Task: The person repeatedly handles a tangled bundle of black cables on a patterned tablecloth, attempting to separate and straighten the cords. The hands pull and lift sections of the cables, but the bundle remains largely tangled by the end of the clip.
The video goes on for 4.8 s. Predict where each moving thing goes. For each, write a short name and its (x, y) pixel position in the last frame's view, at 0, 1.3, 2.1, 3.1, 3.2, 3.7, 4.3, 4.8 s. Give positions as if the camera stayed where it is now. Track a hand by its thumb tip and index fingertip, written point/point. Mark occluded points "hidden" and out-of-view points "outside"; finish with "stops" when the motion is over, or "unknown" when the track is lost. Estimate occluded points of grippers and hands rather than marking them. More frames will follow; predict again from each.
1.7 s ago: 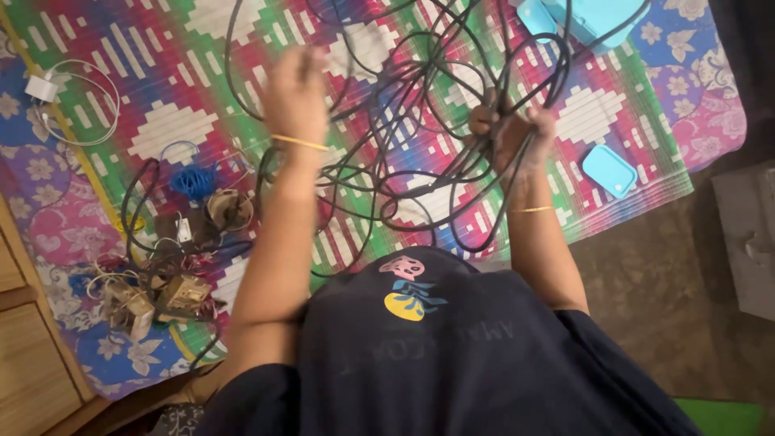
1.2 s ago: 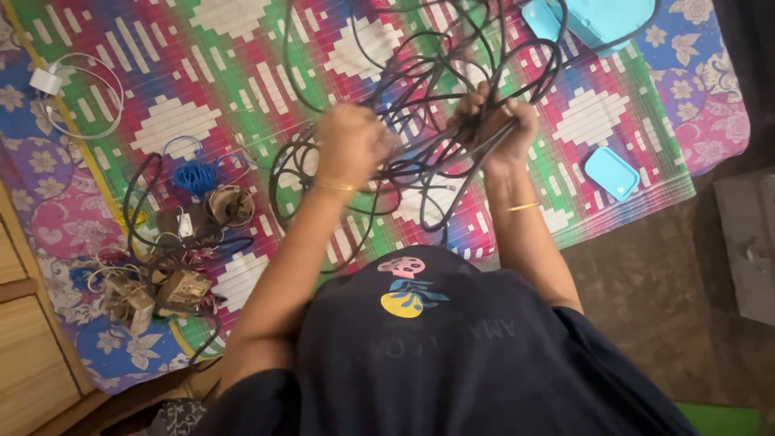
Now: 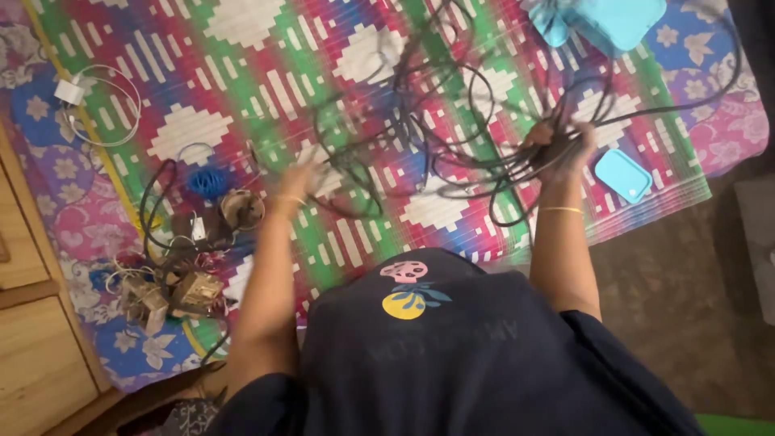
tangled black cable bundle: (466, 127) (446, 116) (459, 113) (438, 123) (440, 125) (451, 125) (439, 121) (451, 119)
left hand: (308, 153)/(307, 153) (378, 134)/(372, 113) (290, 78)/(273, 63) (382, 150)/(384, 158) (374, 133)/(387, 146) (432, 167)/(418, 158) (389, 122)/(384, 120) (398, 96)/(394, 103)
right hand: (585, 119)/(552, 112) (392, 168)/(406, 143) (486, 102)/(485, 108) (455, 159)/(454, 157) (458, 157)/(455, 155) (466, 184)/(453, 162) (504, 146)/(500, 139) (458, 156)/(446, 156)

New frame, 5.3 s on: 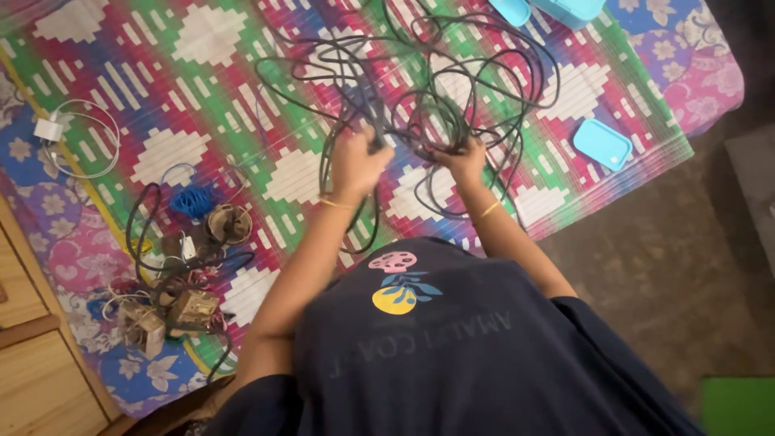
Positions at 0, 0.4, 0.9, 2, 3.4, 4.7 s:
tangled black cable bundle: (418, 109) (411, 111) (430, 113) (424, 110) (430, 109) (445, 113)
left hand: (390, 146)/(380, 145) (398, 156)/(384, 156) (392, 155)/(383, 161) (323, 75)/(340, 89) (338, 82)/(332, 86) (417, 131)/(406, 96)
right hand: (438, 155)/(454, 143) (428, 120)/(444, 106) (427, 112)/(414, 138) (447, 142)/(452, 135) (436, 70)/(427, 72) (463, 40)/(445, 66)

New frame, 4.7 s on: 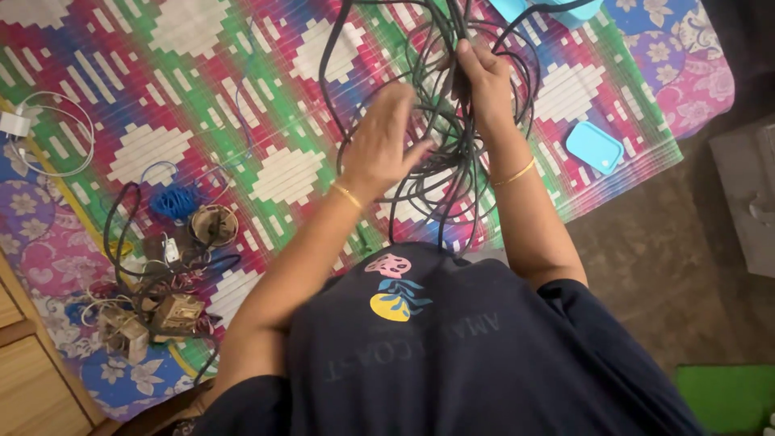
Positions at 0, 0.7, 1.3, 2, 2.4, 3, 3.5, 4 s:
tangled black cable bundle: (446, 115) (404, 121) (385, 127) (393, 116) (392, 119) (357, 91) (361, 108) (380, 128)
left hand: (418, 134)/(408, 99) (228, 96)/(233, 97) (348, 131)/(342, 102) (368, 190)/(353, 158) (370, 176)/(340, 131) (274, 123)/(266, 113) (276, 166)/(269, 162) (369, 202)/(362, 168)
right hand: (465, 43)/(446, 68) (590, 3)/(576, 38) (421, 29)/(405, 40) (399, 195)/(384, 158) (393, 139)/(386, 131) (427, 62)/(442, 51) (402, 102)/(405, 93) (374, 170)/(380, 160)

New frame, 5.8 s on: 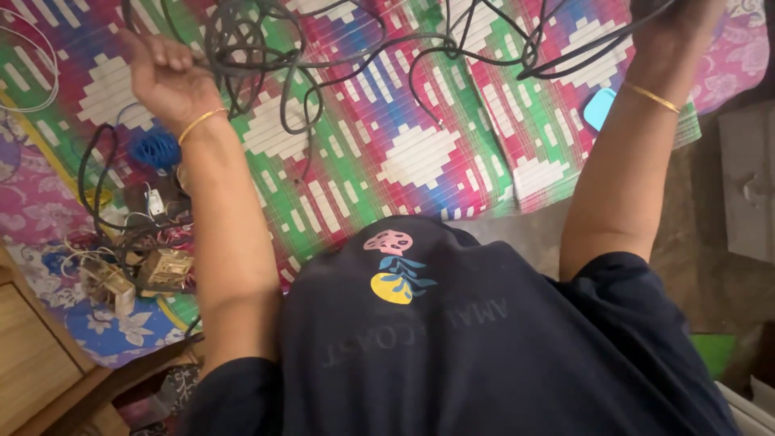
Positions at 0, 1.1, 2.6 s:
tangled black cable bundle: (363, 55) (392, 59) (423, 70)
left hand: (124, 40)/(149, 58) (269, 101)/(292, 105) (372, 114)/(338, 108)
right hand: outside (416, 49)/(404, 55) (460, 108)/(472, 93)

